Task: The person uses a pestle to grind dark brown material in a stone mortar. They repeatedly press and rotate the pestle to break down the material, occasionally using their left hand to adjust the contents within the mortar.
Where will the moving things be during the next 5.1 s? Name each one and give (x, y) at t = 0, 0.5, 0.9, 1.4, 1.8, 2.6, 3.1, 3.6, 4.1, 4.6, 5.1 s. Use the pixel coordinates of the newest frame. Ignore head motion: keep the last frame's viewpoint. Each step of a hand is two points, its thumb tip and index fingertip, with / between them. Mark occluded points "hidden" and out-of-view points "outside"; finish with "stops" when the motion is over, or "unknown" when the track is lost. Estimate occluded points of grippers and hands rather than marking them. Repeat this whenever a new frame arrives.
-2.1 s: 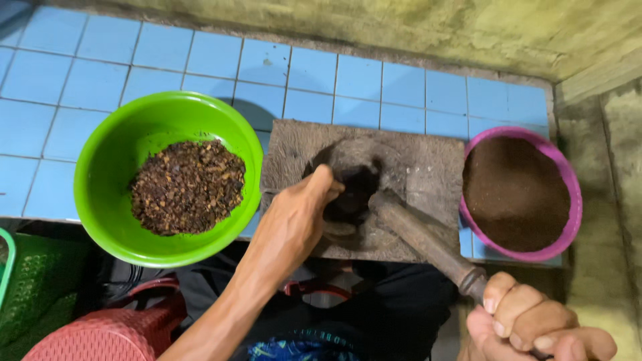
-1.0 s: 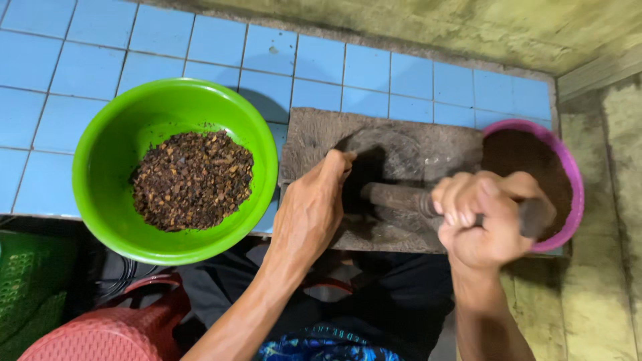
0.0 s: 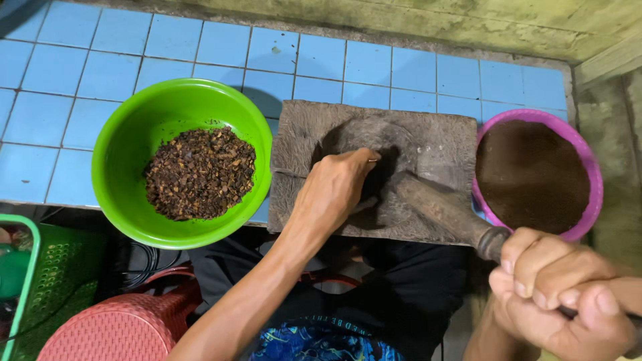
long dark pestle: (471, 230) (473, 239) (467, 234) (421, 187) (394, 189) (441, 221) (456, 241) (454, 237) (439, 212) (379, 178) (426, 192)
metal spoon: (372, 161) (367, 153) (366, 159) (339, 147) (340, 145) (355, 165) (348, 177) (365, 147) (334, 157) (325, 148) (328, 152)
left hand: (358, 171)/(367, 168) (352, 160)/(369, 160) (350, 164)/(369, 160) (325, 153)/(347, 134) (327, 155)/(345, 136) (348, 167)/(359, 158) (342, 175)/(356, 166) (352, 166)/(363, 161) (325, 163)/(344, 148) (318, 152)/(335, 135) (322, 155)/(339, 137)
right hand: (598, 295)/(558, 306) (595, 299)/(561, 313) (590, 294)/(551, 303) (502, 195)/(494, 217) (455, 182)/(444, 210) (500, 261)/(530, 277) (566, 302)/(533, 313) (566, 302)/(546, 312) (550, 230)/(529, 252) (425, 157)/(431, 187) (524, 202)/(508, 233)

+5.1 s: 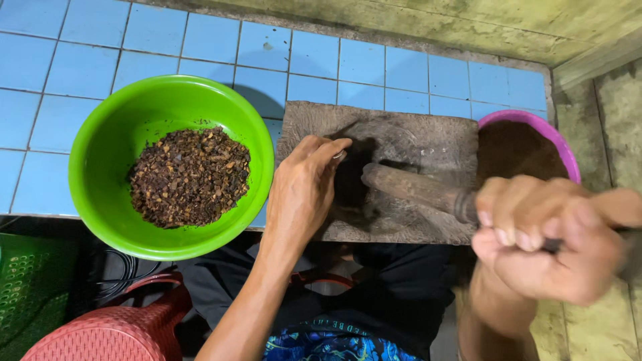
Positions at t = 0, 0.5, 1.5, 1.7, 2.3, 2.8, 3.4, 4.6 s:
long dark pestle: (448, 200) (455, 219) (473, 237) (471, 240) (473, 241) (449, 209) (437, 205) (469, 240)
metal spoon: (339, 156) (363, 171) (373, 178) (377, 175) (355, 172) (328, 164) (331, 165) (375, 178)
left hand: (332, 160)/(350, 141) (354, 170)/(368, 159) (369, 173)/(378, 164) (375, 171)/(383, 163) (352, 170)/(368, 164) (326, 166)/(345, 147) (323, 169)/(344, 150) (369, 181)/(380, 171)
right hand: (554, 210)/(536, 241) (532, 243)/(544, 258) (585, 296)/(564, 307) (584, 296)/(558, 311) (584, 298)/(561, 310) (559, 234)/(537, 256) (493, 225)/(515, 246) (572, 296)/(553, 307)

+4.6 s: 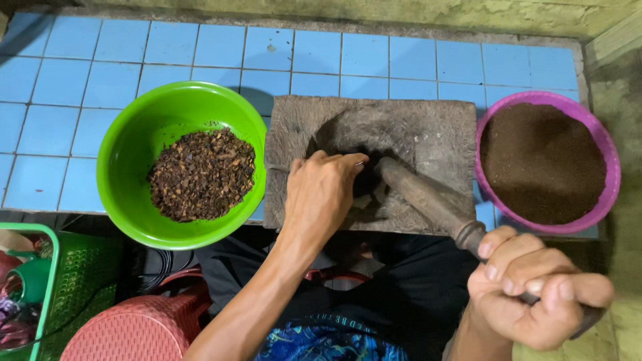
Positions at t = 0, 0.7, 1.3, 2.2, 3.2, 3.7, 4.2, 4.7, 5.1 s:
long dark pestle: (454, 224) (456, 226) (455, 224) (372, 168) (416, 207) (458, 225) (470, 232) stops
metal spoon: (359, 164) (356, 171) (353, 176) (289, 140) (322, 153) (349, 163) (336, 160) (354, 153) (346, 152)
left hand: (352, 167)/(365, 158) (341, 179)/(356, 171) (342, 177)/(363, 167) (308, 147)/(320, 132) (325, 155)/(339, 148) (344, 167)/(359, 161) (336, 160)/(347, 158) (348, 151)/(359, 150) (341, 159)/(357, 143)
right hand: (563, 280)/(542, 292) (561, 289)/(541, 299) (566, 286)/(546, 297) (421, 159)/(425, 179) (485, 217)/(477, 239) (585, 293)/(545, 307) (600, 306)/(567, 311) (603, 303)/(573, 315) (603, 303)/(573, 316)

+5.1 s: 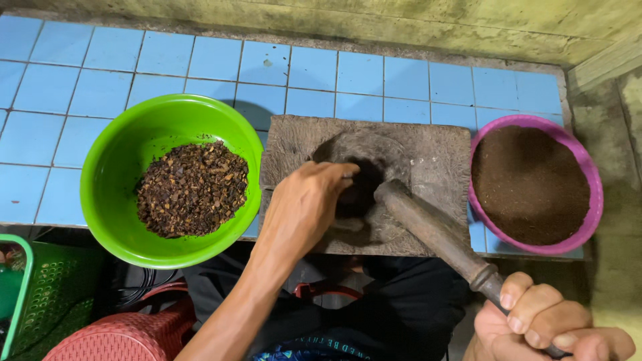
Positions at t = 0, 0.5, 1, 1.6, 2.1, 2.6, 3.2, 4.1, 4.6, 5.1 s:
metal spoon: (347, 179) (314, 163) stops
left hand: (340, 182)/(355, 166) (402, 165)/(376, 192) (403, 173)/(374, 162) (396, 170)/(382, 184) (393, 163)/(382, 176) (401, 173)/(371, 185) (360, 176)/(358, 177) (399, 179)/(361, 196) (396, 177)/(375, 201) (378, 174)/(369, 188)
right hand: (598, 336)/(568, 349) (600, 339)/(568, 351) (597, 340)/(556, 345) (586, 344)/(559, 347) (527, 319)/(561, 347) (600, 333)/(571, 347) (589, 341)/(561, 344) (590, 335)/(566, 348) (589, 343)/(565, 352) (592, 337)/(565, 344)

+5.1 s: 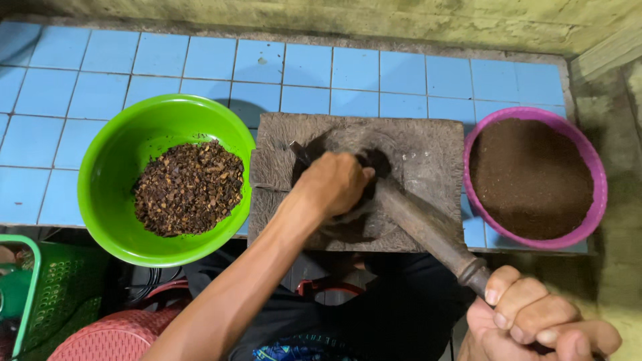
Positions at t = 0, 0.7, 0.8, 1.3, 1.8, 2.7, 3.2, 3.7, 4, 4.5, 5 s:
long dark pestle: (456, 259) (451, 259) (450, 260) (444, 262) (432, 249) (366, 210) (447, 248) (455, 254) (455, 253) (454, 254) (382, 204)
metal spoon: (301, 154) (301, 154) (301, 154) hidden hidden hidden (339, 172) (334, 171) (346, 162) hidden hidden
left hand: (367, 171)/(360, 186) (348, 187)/(335, 191) (339, 178)/(326, 173) (323, 166)/(316, 167) (316, 180)/(304, 189) (291, 179)/(298, 174) (315, 190)/(327, 182) (315, 201)/(322, 192) (321, 192)/(333, 179) (308, 189)/(305, 191) (281, 178)/(290, 167)
right hand: (580, 334)/(552, 341) (551, 331)/(546, 346) (561, 334)/(545, 346) (564, 333)/(543, 350) (540, 313)/(526, 328) (407, 209)/(418, 239) (578, 310)/(559, 323) (590, 318)/(559, 335) (581, 322)/(558, 337) (561, 331)/(559, 335) (470, 207)/(449, 236)

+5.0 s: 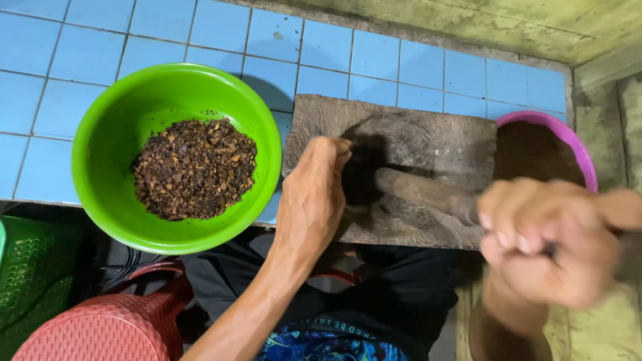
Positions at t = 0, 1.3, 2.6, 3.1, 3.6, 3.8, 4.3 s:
long dark pestle: (453, 203) (489, 244) (493, 249) (495, 247) (475, 206) (411, 180) (476, 216)
metal spoon: hidden hidden (381, 166) (373, 182) (351, 154) (345, 151) hidden
left hand: (333, 167)/(345, 157) (369, 183)/(374, 177) (362, 182)/(361, 179) (355, 193)/(353, 192) (332, 172)/(335, 162) (331, 167)/(332, 163) (359, 183)/(358, 181)
right hand: (563, 214)/(531, 240) (631, 320)/(591, 325) (637, 326)/(595, 329) (638, 319)/(600, 327) (624, 209)/(584, 254) (467, 170)/(472, 193) (547, 247)/(578, 268)

